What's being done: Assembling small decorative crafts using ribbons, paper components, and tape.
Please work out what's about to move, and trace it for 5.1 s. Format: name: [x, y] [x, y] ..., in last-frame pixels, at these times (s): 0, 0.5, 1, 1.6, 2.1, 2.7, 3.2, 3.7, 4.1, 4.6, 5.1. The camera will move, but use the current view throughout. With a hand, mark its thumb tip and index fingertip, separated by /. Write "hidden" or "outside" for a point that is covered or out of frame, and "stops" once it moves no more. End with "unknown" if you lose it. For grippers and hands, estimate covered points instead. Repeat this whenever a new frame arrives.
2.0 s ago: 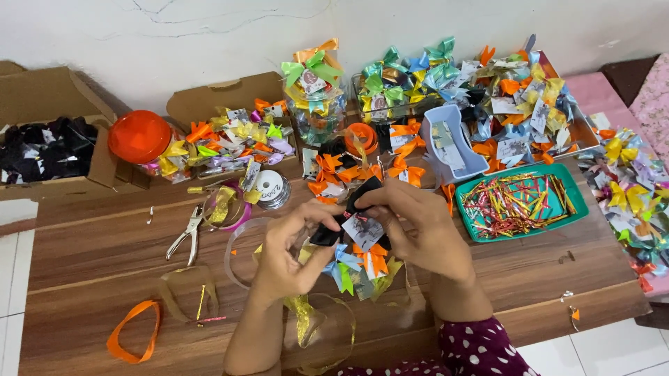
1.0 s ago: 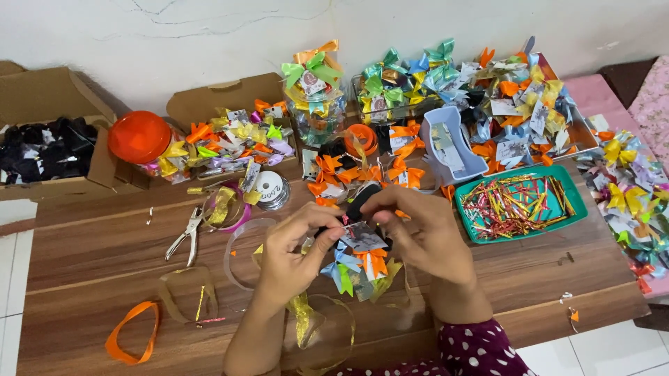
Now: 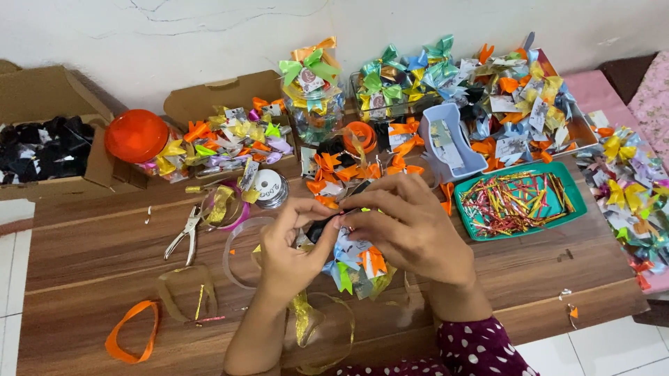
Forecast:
black ribbon bow with paper tag: [342, 216] [354, 223] [350, 222] [341, 208] [356, 205] [351, 208] [356, 214] [356, 196] [369, 174] [329, 178] [320, 176]
left hand: [338, 220]/[329, 213] [348, 226]/[344, 217] [347, 221]/[347, 217] [327, 210]/[329, 200] [339, 207]/[339, 197] [326, 210]/[328, 193] [345, 219]/[343, 207] [340, 213]/[331, 187] [338, 211]/[326, 185] [331, 209]/[331, 181] [295, 199]/[301, 175]
right hand: [349, 225]/[344, 224] [350, 217]/[348, 219] [351, 208]/[352, 213] [382, 187]/[359, 162] [358, 194]/[352, 167] [365, 193]/[363, 151] [357, 205]/[351, 193] [364, 202]/[365, 145] [384, 175]/[432, 117] [343, 194]/[348, 185] [358, 177]/[357, 190]

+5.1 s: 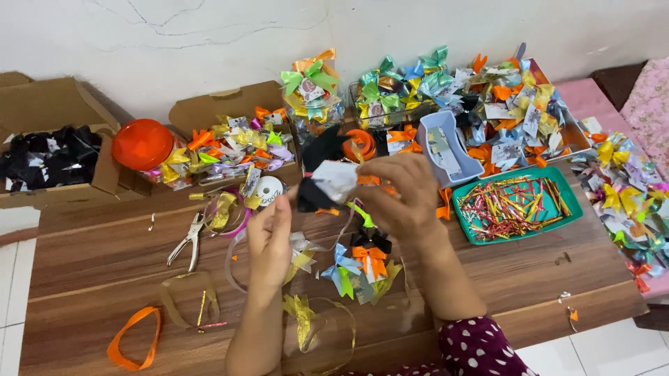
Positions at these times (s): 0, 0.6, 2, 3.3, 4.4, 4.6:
black ribbon bow with paper tag: [323, 173] [555, 105] [520, 111] stops
black ribbon bow with paper tag: [335, 155] [335, 155] [335, 155] [332, 204] [453, 116] [491, 94]
left hand: [298, 201]/[303, 179] [314, 201]/[314, 181] [287, 196]/[290, 194] [331, 206]/[327, 200] [323, 202]/[324, 193] [321, 202]/[323, 195]
right hand: [358, 180]/[357, 193] [565, 126]/[577, 124] [354, 180]/[351, 168] [353, 210]/[340, 157] [465, 114]/[477, 105] [507, 94]/[516, 91]

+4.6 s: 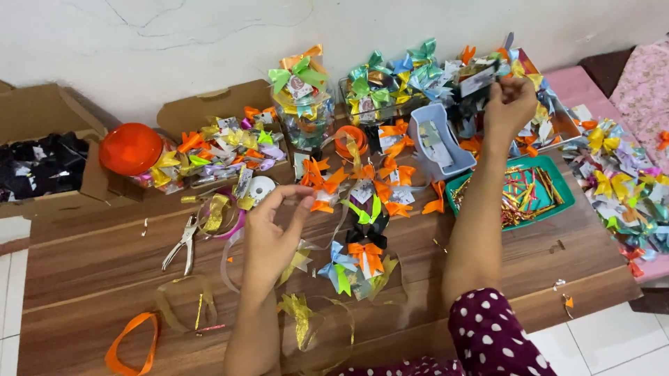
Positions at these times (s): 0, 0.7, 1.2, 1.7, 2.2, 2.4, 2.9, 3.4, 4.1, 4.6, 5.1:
black ribbon bow with silver tie: [366, 231] [366, 231] [355, 219] [339, 224] [335, 233] [337, 235] [333, 234] [327, 233] [329, 236] [326, 229] [315, 221]
left hand: [310, 199]/[313, 192] [293, 198]/[297, 192] [293, 203]/[297, 196] [337, 226]/[331, 207] [331, 231]/[299, 173] [336, 243]/[334, 226] [336, 245]/[328, 233] [326, 234]/[318, 224] [328, 249]/[329, 223] [332, 234]/[327, 230] [325, 228]/[317, 228]
right hand: [495, 84]/[503, 80] [379, 233]/[388, 225] [374, 215]/[371, 211] [352, 215]/[325, 197] [347, 233]/[346, 211] [348, 232]/[344, 214] [339, 236]/[337, 229] [332, 257]/[333, 225] [348, 233]/[340, 225] [335, 235]/[336, 232] [336, 228]/[332, 230]

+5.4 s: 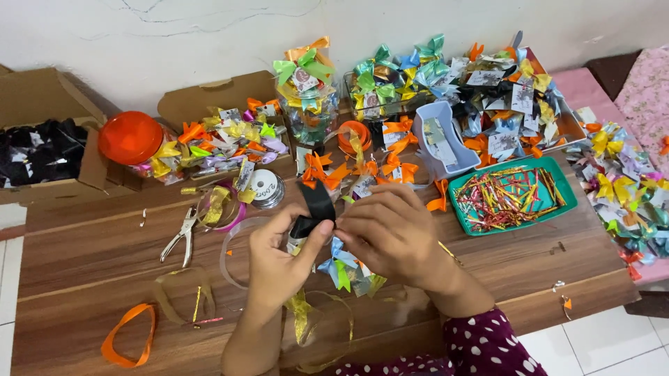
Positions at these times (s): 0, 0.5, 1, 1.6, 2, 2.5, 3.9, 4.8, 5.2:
black ribbon bow with silver tie: [324, 217] [344, 219] [344, 216] [339, 211] [338, 210] [341, 210] [341, 208] [346, 209] [352, 212]
left hand: [331, 225]/[323, 223] [340, 222]/[336, 214] [335, 216]/[336, 216] [330, 221]/[326, 203] [337, 216]/[327, 206] [341, 221]/[328, 202] [337, 212]/[338, 209] [341, 210]/[343, 208] [352, 220]/[350, 208]
right hand: [335, 228]/[336, 226] [347, 225]/[345, 213] [345, 225]/[350, 221] [345, 211]/[347, 229] [348, 214]/[346, 227] [355, 210]/[344, 220] [349, 212]/[348, 219] [349, 203]/[344, 193] [353, 198]/[349, 190]

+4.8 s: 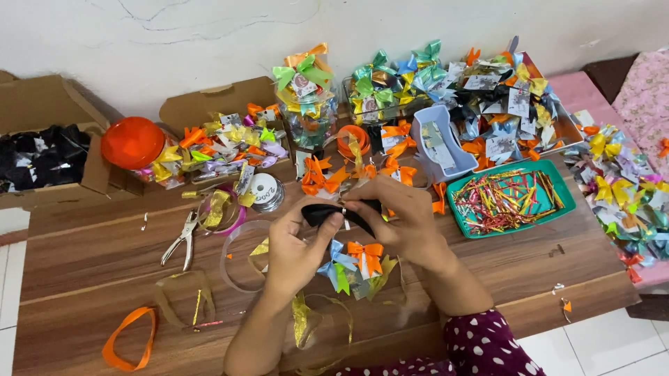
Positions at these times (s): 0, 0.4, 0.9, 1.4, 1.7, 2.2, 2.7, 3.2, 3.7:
black ribbon bow with silver tie: [343, 211] [349, 214] [346, 214] [338, 205] [333, 205] [325, 204] [327, 204] [322, 201] [315, 196]
small paper tag: hidden hidden hidden hidden hidden hidden hidden [436, 113] [369, 190]
left hand: [339, 212]/[340, 210] [349, 222]/[347, 211] [344, 220]/[340, 209] [335, 204]/[331, 199] [330, 205]/[325, 201] [323, 209]/[319, 205] [322, 207]/[317, 200] [317, 207]/[313, 197] [309, 205]/[303, 192]
right hand: [347, 205]/[341, 196] [350, 201]/[346, 193] [353, 208]/[343, 209] [338, 221]/[340, 169] [336, 218]/[342, 167] [410, 129]/[411, 122] [435, 147]/[427, 134] [446, 117]/[445, 107] [382, 205]/[381, 168]

